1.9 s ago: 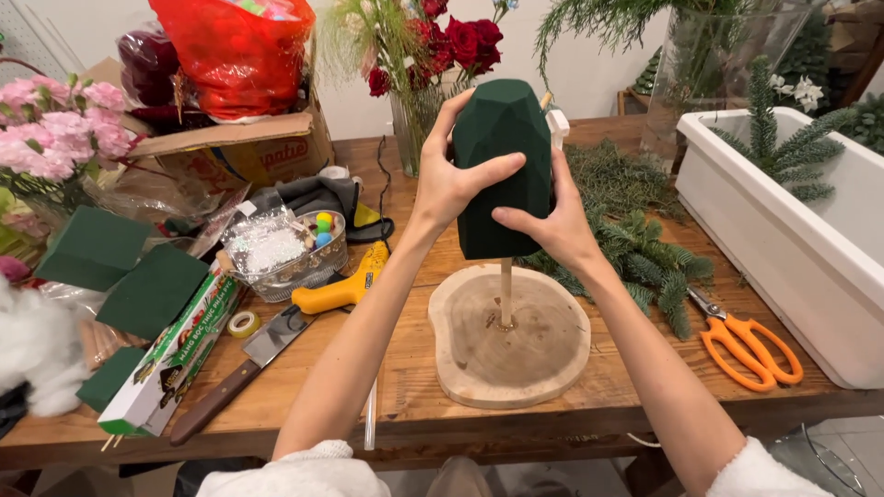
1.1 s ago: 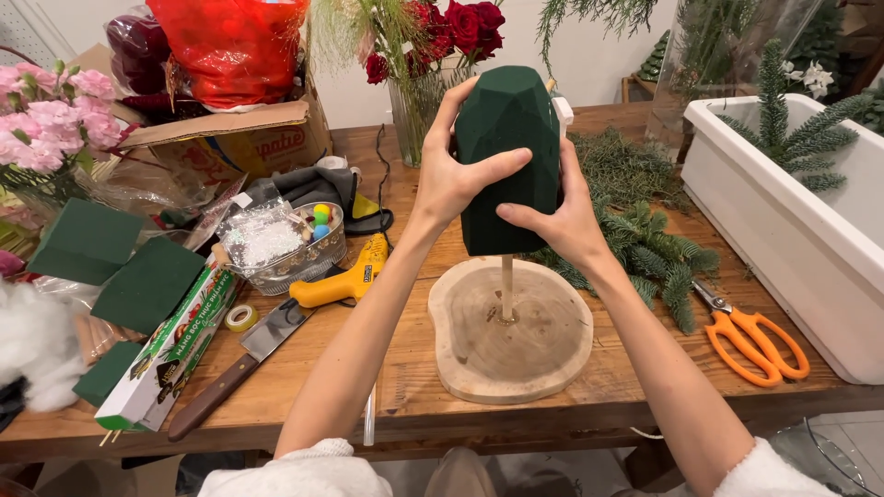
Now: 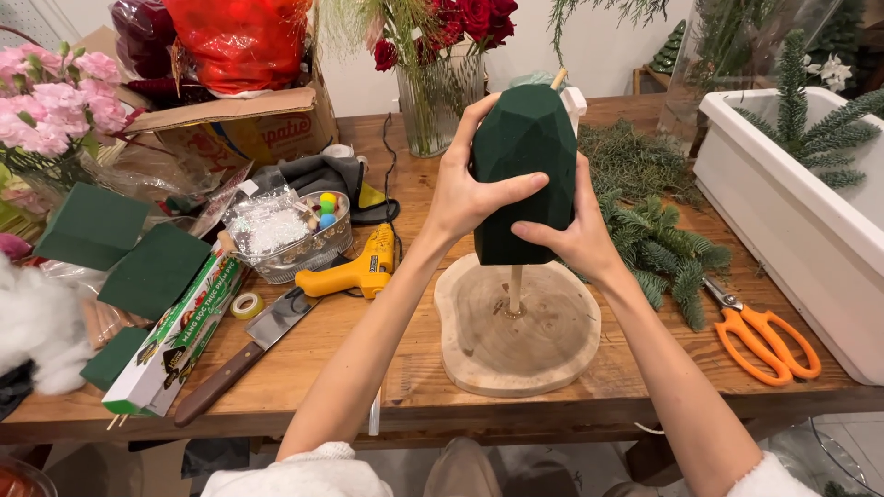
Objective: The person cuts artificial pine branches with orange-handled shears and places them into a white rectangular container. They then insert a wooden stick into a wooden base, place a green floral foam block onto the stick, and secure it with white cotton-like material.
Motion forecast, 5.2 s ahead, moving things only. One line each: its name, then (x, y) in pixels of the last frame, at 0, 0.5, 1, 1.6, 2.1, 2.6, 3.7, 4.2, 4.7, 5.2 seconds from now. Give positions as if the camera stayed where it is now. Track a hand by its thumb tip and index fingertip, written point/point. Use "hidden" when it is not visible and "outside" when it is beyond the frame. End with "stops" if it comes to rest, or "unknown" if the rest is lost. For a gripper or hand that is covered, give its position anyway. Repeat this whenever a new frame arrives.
carved green floral foam block: (524, 174) (525, 183) (526, 190) (526, 198) (526, 207) (527, 214) (525, 227) (523, 233) (522, 240) (522, 248)
left hand: (539, 176)/(509, 99) (549, 190)/(513, 101) (550, 197)/(515, 110) (550, 207)/(515, 118) (550, 218)/(514, 129) (551, 225)/(517, 137) (544, 236)/(511, 154) (541, 243)/(509, 162) (538, 249)/(508, 171) (537, 255)/(509, 180)
right hand: (515, 222)/(547, 150) (512, 237)/(551, 152) (516, 240)/(562, 150) (518, 248)/(555, 166) (515, 259)/(549, 182) (515, 264)/(549, 188) (518, 272)/(549, 199) (515, 281)/(547, 211) (514, 285)/(547, 215) (508, 292)/(543, 224)

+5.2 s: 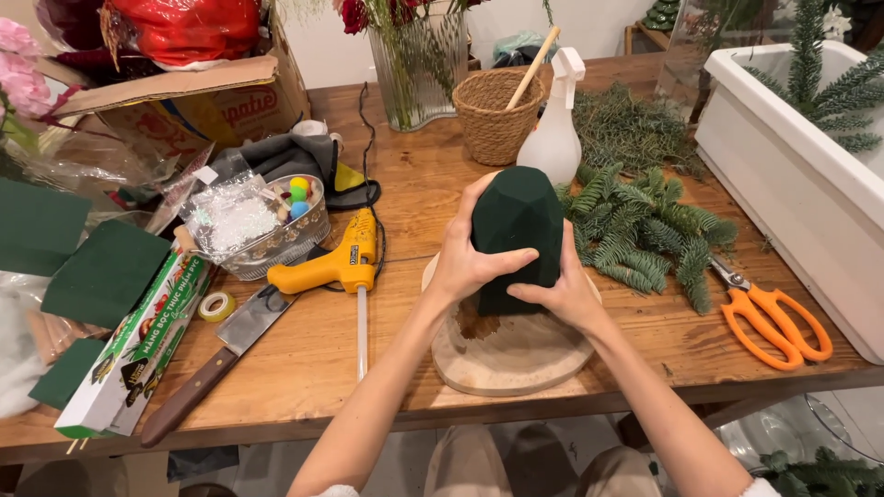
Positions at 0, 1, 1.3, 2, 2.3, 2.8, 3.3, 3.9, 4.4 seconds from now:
carved green floral foam block: (517, 240) (512, 255) (513, 255) (514, 256) (514, 259) (520, 259) (516, 269) stops
small green foam scrap: hidden hidden hidden (498, 170) (500, 195) (512, 225) (472, 209) (437, 203) (459, 172)
left hand: (535, 253)/(501, 166) (527, 253)/(490, 165) (530, 222)/(528, 178) (513, 180)/(509, 174) (522, 205)/(522, 194) (533, 227)/(523, 220) (490, 211)/(488, 213) (458, 199)/(461, 202) (482, 162)/(481, 162)
right hand: (503, 290)/(539, 212) (503, 304)/(529, 225) (503, 305)/(532, 225) (509, 308)/(532, 227) (509, 307)/(533, 228) (510, 307)/(541, 219) (513, 225)/(517, 202) (518, 214)/(516, 210) (503, 216)/(538, 156)

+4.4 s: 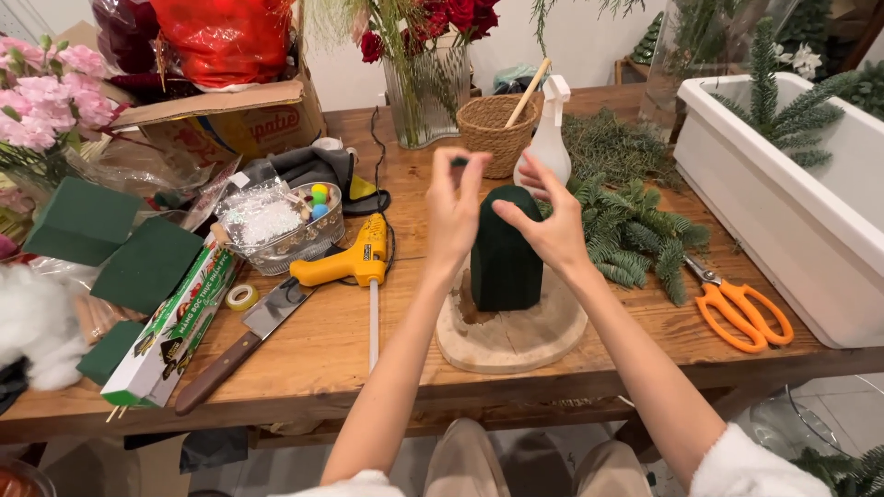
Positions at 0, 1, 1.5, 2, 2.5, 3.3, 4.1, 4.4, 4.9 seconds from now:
small green foam scrap: (459, 162) (509, 181) (503, 184) (427, 223) (429, 257) stops
left hand: (477, 157)/(476, 158) (520, 185)/(519, 186) (512, 184)/(515, 184) (439, 229)/(430, 224) (521, 279)/(491, 207) (525, 278)/(495, 207) (523, 277)/(494, 206) (513, 272)/(480, 203) (518, 274)/(485, 203)
right hand: (494, 205)/(524, 157) (499, 225)/(517, 190) (494, 230)/(513, 191) (538, 218)/(540, 183) (565, 267)/(556, 243) (570, 271)/(556, 251) stops

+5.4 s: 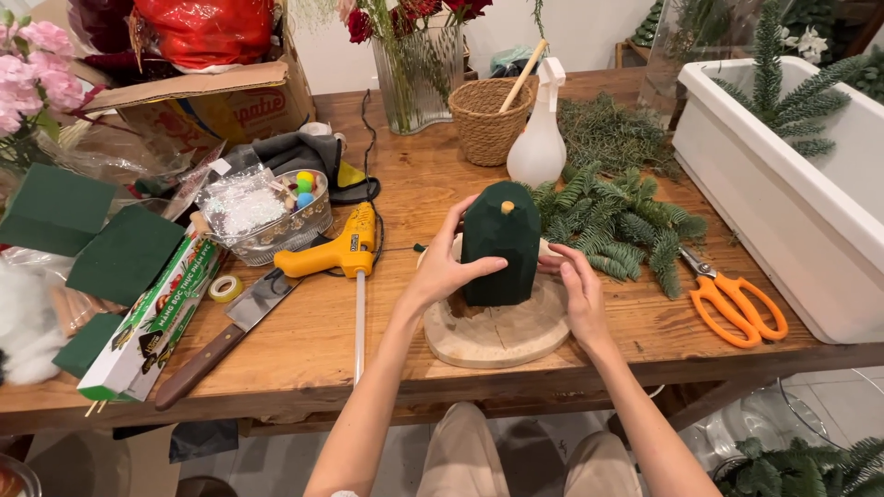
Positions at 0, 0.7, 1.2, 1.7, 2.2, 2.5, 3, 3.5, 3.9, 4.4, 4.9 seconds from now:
gray and yellow cloth: (303, 156) (303, 156) (303, 156) (303, 156) (303, 156) (303, 156) (303, 156) (303, 156) (284, 112) (277, 115) (55, 111)
left hand: (508, 269)/(479, 196) (505, 267)/(478, 195) (509, 256)/(479, 185) (509, 257)/(480, 185) (424, 240)/(410, 222) (433, 284)/(413, 261) (418, 256)/(406, 235) (333, 152)/(325, 128) (252, 90)/(252, 102) (296, 133)/(297, 126) (206, 389)/(215, 387)
right hand: (566, 261)/(548, 242) (565, 260)/(547, 242) (565, 260)/(547, 241) (565, 260)/(547, 242) (565, 260)/(548, 243) (579, 270)/(570, 256) (567, 273)/(561, 258) (571, 267)/(560, 258) (579, 265)/(565, 263) (596, 251)/(586, 240) (69, 260)/(51, 227)

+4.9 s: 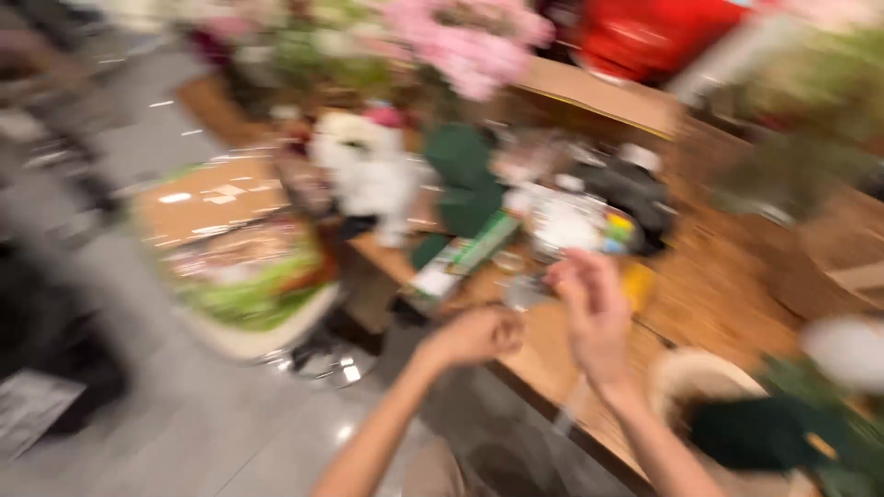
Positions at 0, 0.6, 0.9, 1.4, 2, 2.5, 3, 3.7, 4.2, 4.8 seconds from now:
left hand: (518, 343)/(515, 338) outside outside unknown
right hand: (562, 277)/(565, 251) outside outside outside unknown

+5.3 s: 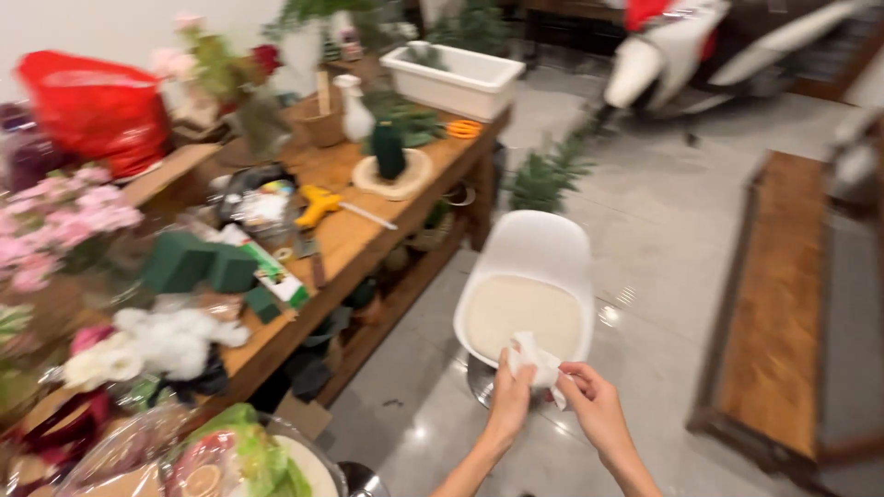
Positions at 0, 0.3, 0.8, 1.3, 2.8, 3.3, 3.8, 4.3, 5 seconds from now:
crumpled white tissue piece: (535, 366) (462, 275) (378, 194) (383, 172) (402, 161) (384, 162) (366, 163) (379, 176) (373, 172)
left hand: (530, 368)/(530, 356) (451, 281)/(437, 275) (360, 193)/(361, 192) (372, 167)/(373, 168) (408, 163)/(406, 164) (373, 168)/(373, 168) (368, 161)/(369, 160) (385, 179)/(378, 181) (380, 177)/(376, 176)
right hand: (558, 377)/(557, 377) (477, 276)/(475, 276) (429, 192)/(426, 193) (418, 152)/(413, 154) (416, 141)/(411, 139) (421, 138)/(415, 131) (430, 144)/(432, 136) (405, 117)/(397, 125) (414, 142)/(405, 144)

